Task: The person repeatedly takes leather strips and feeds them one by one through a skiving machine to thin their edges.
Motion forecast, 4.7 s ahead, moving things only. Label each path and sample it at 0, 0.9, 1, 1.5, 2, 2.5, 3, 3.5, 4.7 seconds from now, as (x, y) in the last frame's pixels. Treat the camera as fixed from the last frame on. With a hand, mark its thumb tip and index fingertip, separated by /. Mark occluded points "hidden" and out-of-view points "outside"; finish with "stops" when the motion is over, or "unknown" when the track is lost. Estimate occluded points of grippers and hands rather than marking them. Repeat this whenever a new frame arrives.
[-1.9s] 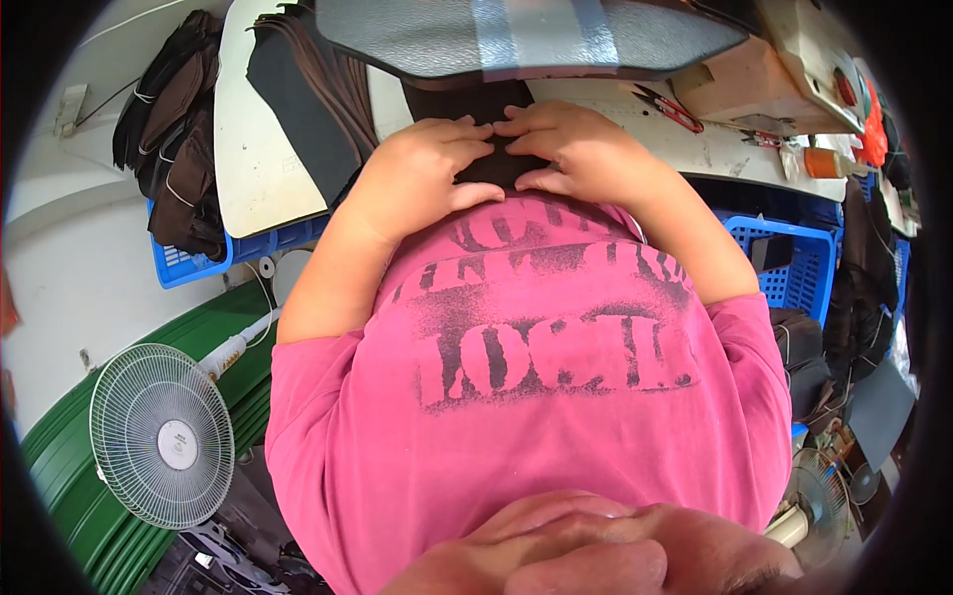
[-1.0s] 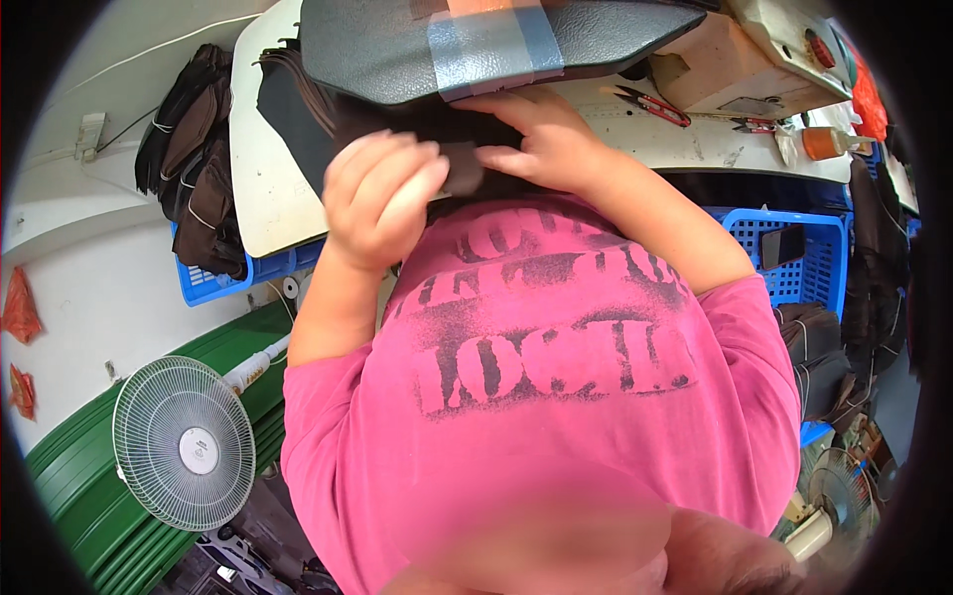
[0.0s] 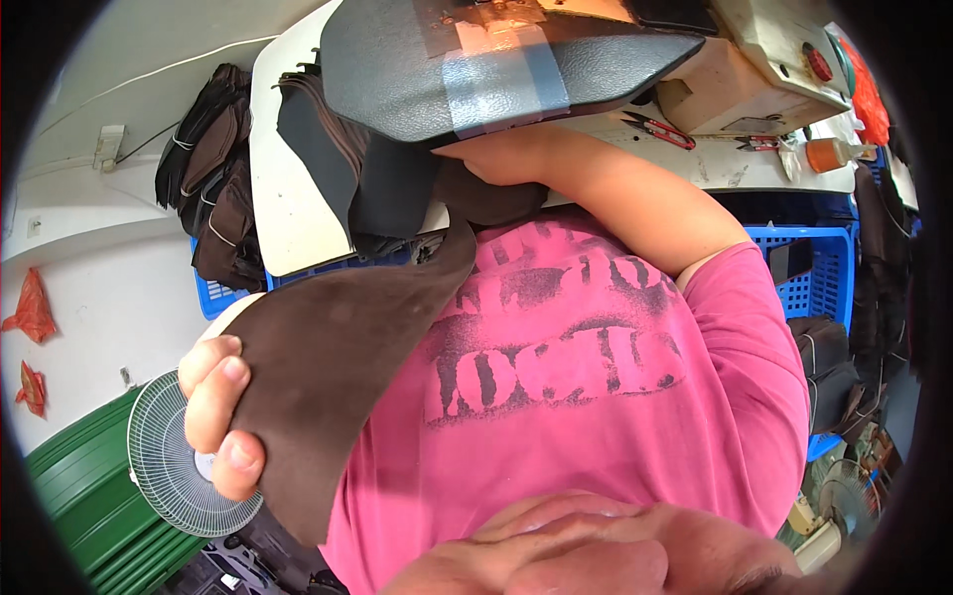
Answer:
brown and black leather strip: (365, 327) (431, 188) (448, 200) (495, 176) (505, 176) (511, 152) (508, 114) (488, 58) (399, 52)
left hand: (280, 478)/(221, 464) (351, 48)/(385, 25) (398, 32)/(417, 17) (482, 41)/(476, 15) (488, 38)/(464, 22) (483, 39)/(469, 17) (480, 43)/(458, 21) (486, 97)/(451, 21) (411, 153)/(394, 80)
right hand: (440, 140)/(428, 122) (491, 234)/(438, 275) (489, 302)/(445, 300) (534, 307)/(486, 293) (546, 292)/(497, 271) (560, 261)/(522, 248) (569, 200)/(520, 186) (550, 142)/(507, 167) (497, 183)/(454, 182)

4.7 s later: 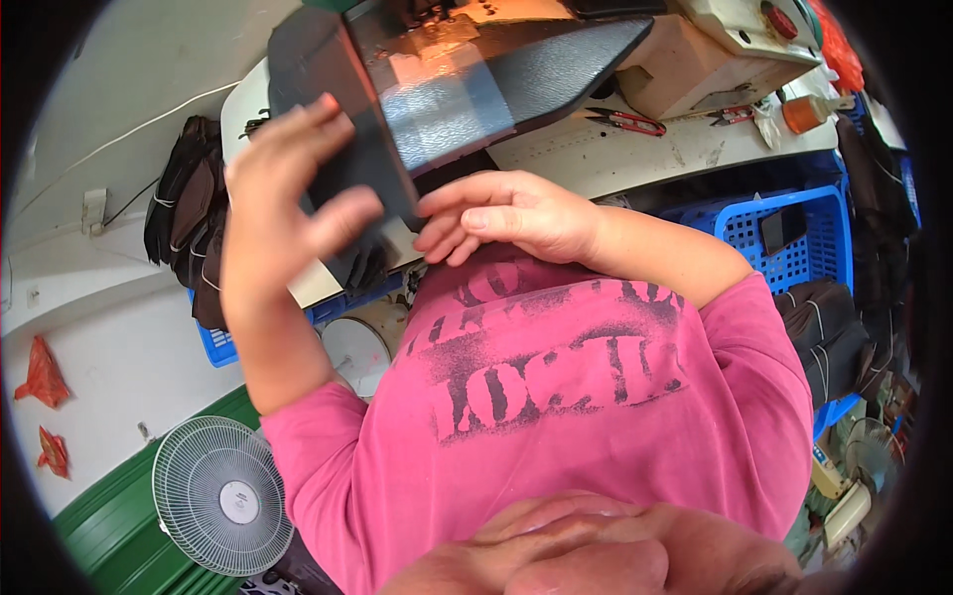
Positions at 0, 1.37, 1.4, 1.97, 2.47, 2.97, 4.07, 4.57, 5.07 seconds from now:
brown and black leather strip: (340, 97) (257, 183) stops
brown and black leather strip: hidden (431, 190) (431, 190) (432, 212) (321, 357) hidden (399, 186) (413, 236) (445, 231)
left hand: (370, 200)/(339, 129) (262, 202)/(253, 196) (281, 201)/(272, 192) (436, 252)/(437, 245) (280, 510)/(230, 472) unknown
right hand: (457, 219)/(418, 221) (494, 229)/(476, 205) (496, 231)/(479, 206) (475, 208)/(444, 177) (449, 203)/(421, 177) (453, 196)/(426, 181) (480, 149)/(455, 121) (422, 261)/(391, 259) (484, 348)/(435, 344)

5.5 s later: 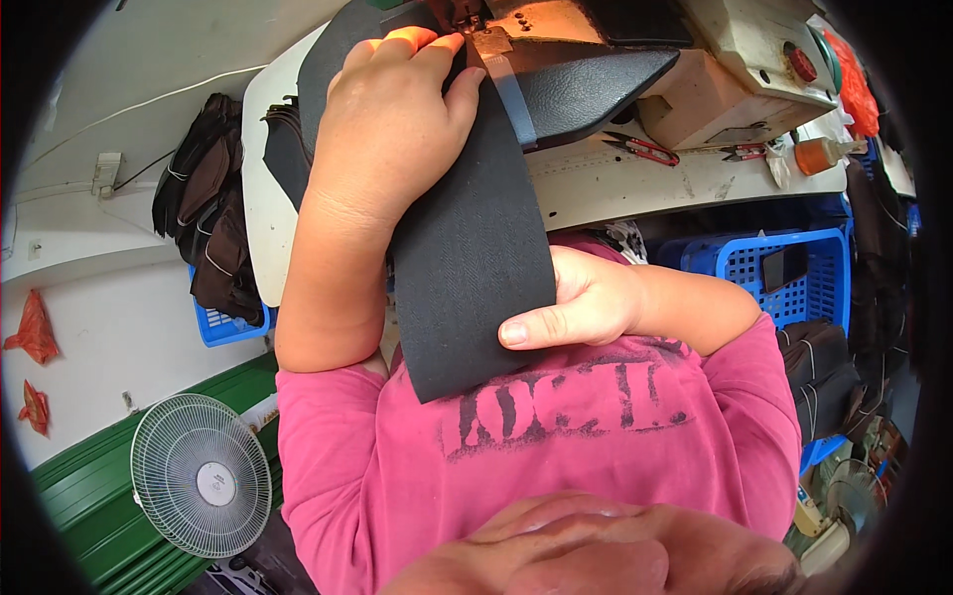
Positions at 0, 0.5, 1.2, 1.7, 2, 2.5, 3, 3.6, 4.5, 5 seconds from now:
brown and black leather strip: (469, 231) (491, 176) (487, 117) (430, 68) (404, 42) (386, 28) (262, 251) (290, 293) (331, 205) (280, 162)
brown and black leather strip: (389, 225) (389, 225) (389, 225) (389, 225) (389, 225) (389, 225) (389, 225) (389, 225) (389, 225) (355, 252)
left hand: (470, 72)/(447, 41) (460, 67)/(447, 41) (462, 89)/(432, 59) (445, 106)/(405, 29) (419, 59)/(388, 23) (367, 64)/(360, 31) (297, 306)/(276, 261) (237, 228)/(262, 197) (310, 165)/(286, 160) (401, 287)/(357, 290)
right hand: (501, 337)/(447, 324) (526, 267)/(475, 263) (539, 178)/(486, 181) (515, 198)/(477, 215) (516, 206)/(478, 215) (483, 264)/(454, 246) (396, 328)/(357, 290) (343, 325)/(328, 304) (407, 214)/(343, 232) (389, 240)/(362, 236)

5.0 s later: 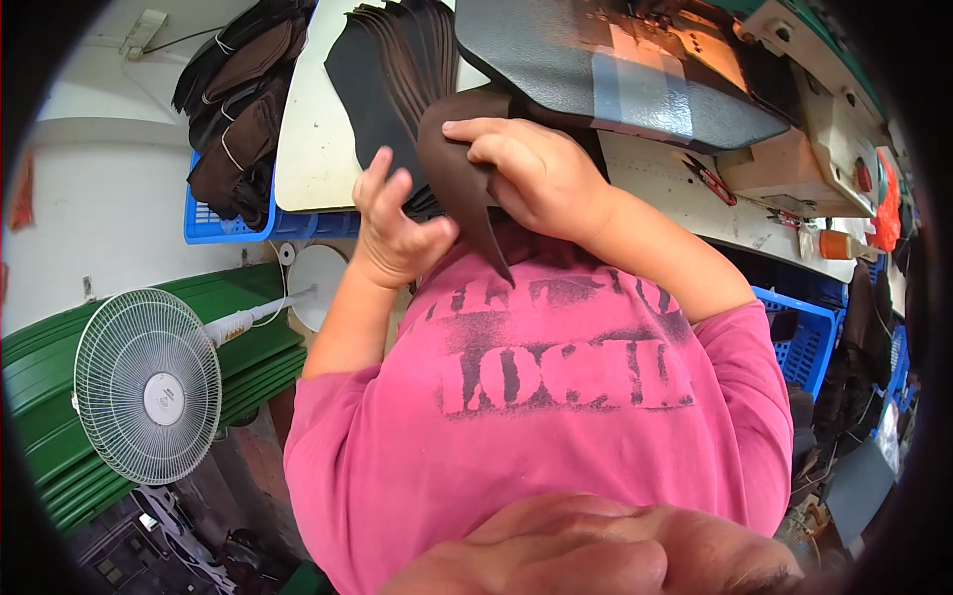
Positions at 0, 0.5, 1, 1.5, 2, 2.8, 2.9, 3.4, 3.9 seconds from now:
brown and black leather strip: (454, 164) (448, 75) (600, 168) (649, 174) (657, 174) (681, 134) (682, 125) (653, 64) outside
left hand: (466, 221)/(446, 203) outside (590, 57)/(608, 30) (622, 63)/(613, 25) (626, 57)/(616, 25) (622, 56)/(616, 28) (629, 64)/(612, 31) (611, 99)/(591, 13) (580, 17)/outside
right hand: (492, 166)/(477, 149) (552, 207)/(564, 190) (607, 325)/(574, 310) (652, 320)/(625, 298) (649, 310)/(617, 292) (668, 218)/(635, 195) (669, 211)/(635, 190) (662, 183)/(637, 199) (647, 192)/(634, 210)

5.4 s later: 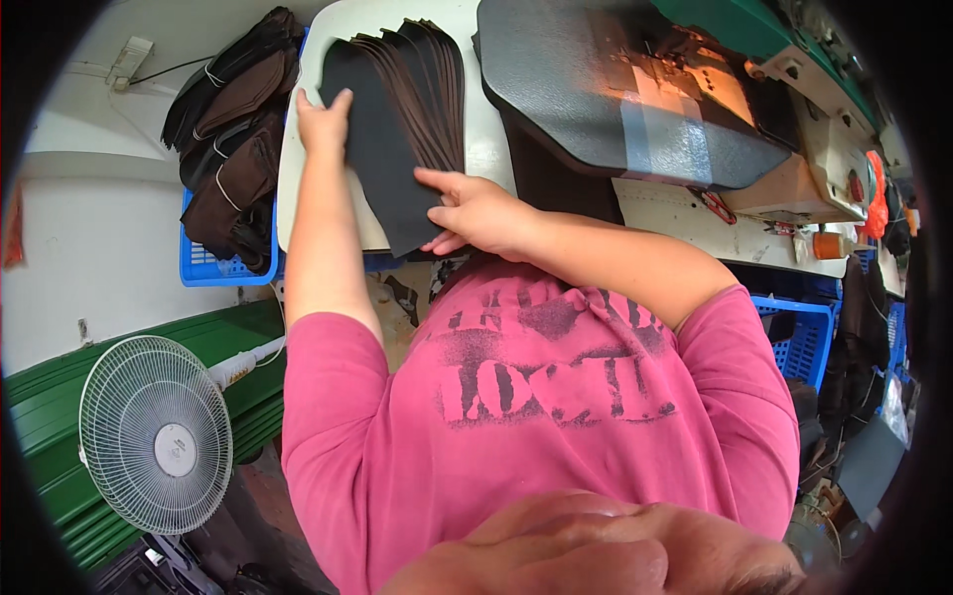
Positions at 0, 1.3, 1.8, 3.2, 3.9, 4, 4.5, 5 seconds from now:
brown and black leather strip: (380, 149) (396, 87) stops
brown and black leather strip: (566, 193) (555, 182) (560, 193) (578, 236) (629, 244) (629, 243) (644, 219) (659, 193)
left hand: (351, 84)/(318, 81) (560, 250)/(565, 219) (548, 213)/(569, 207) (608, 75)/(619, 51) (645, 95)/(641, 65) (648, 93)/(642, 64) (651, 95)/(622, 62) (642, 88)/(619, 48)
right hand: (433, 211)/(424, 164) (594, 243)/(591, 231) (577, 199)/(563, 156) (640, 245)/(593, 239) (663, 278)/(635, 304) (659, 274)/(641, 304) (684, 288)/(648, 287) (710, 266)/(676, 261)

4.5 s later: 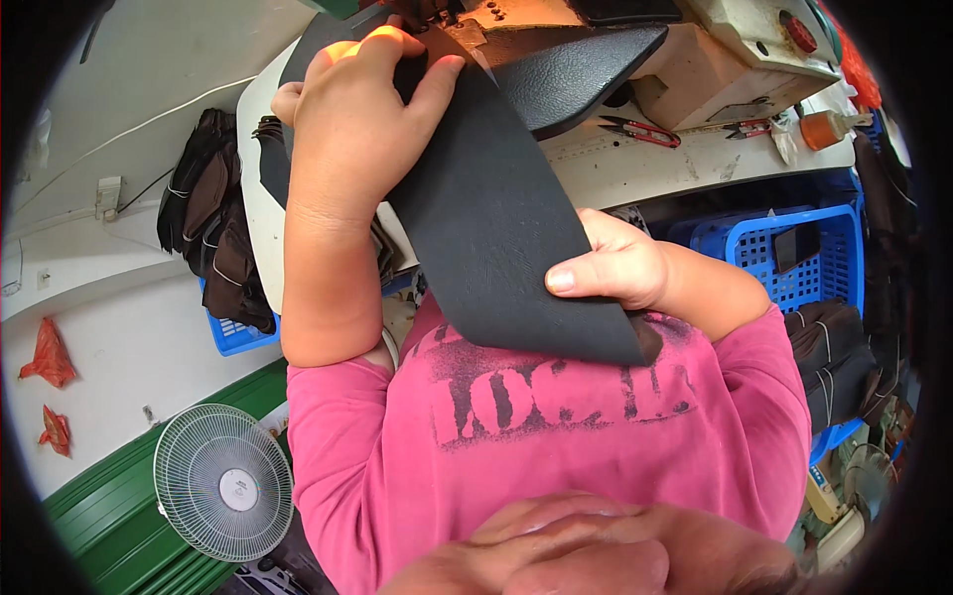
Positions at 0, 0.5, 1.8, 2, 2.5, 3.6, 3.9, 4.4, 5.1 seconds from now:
brown and black leather strip: (491, 208) (498, 171) (393, 53) (365, 62) (367, 154) (300, 226) stops
brown and black leather strip: hidden hidden hidden hidden hidden (397, 219) (414, 202) (418, 194) (430, 231)
left hand: (446, 70)/(408, 55) (434, 70)/(399, 43) (403, 76)/(364, 23) (366, 38)/(342, 12) (400, 243)/(363, 156) (262, 184)/(258, 178) (422, 256)/(401, 226) (445, 254)/(433, 228) (384, 90)/(393, 54)
right hand: (542, 277)/(504, 288) (577, 236)/(530, 245) (514, 189)/(486, 217) (509, 195)/(484, 221) (427, 231)/(403, 234) (459, 246)/(433, 250) (502, 231)/(485, 215) (472, 234)/(460, 225) (492, 306)/(460, 302)

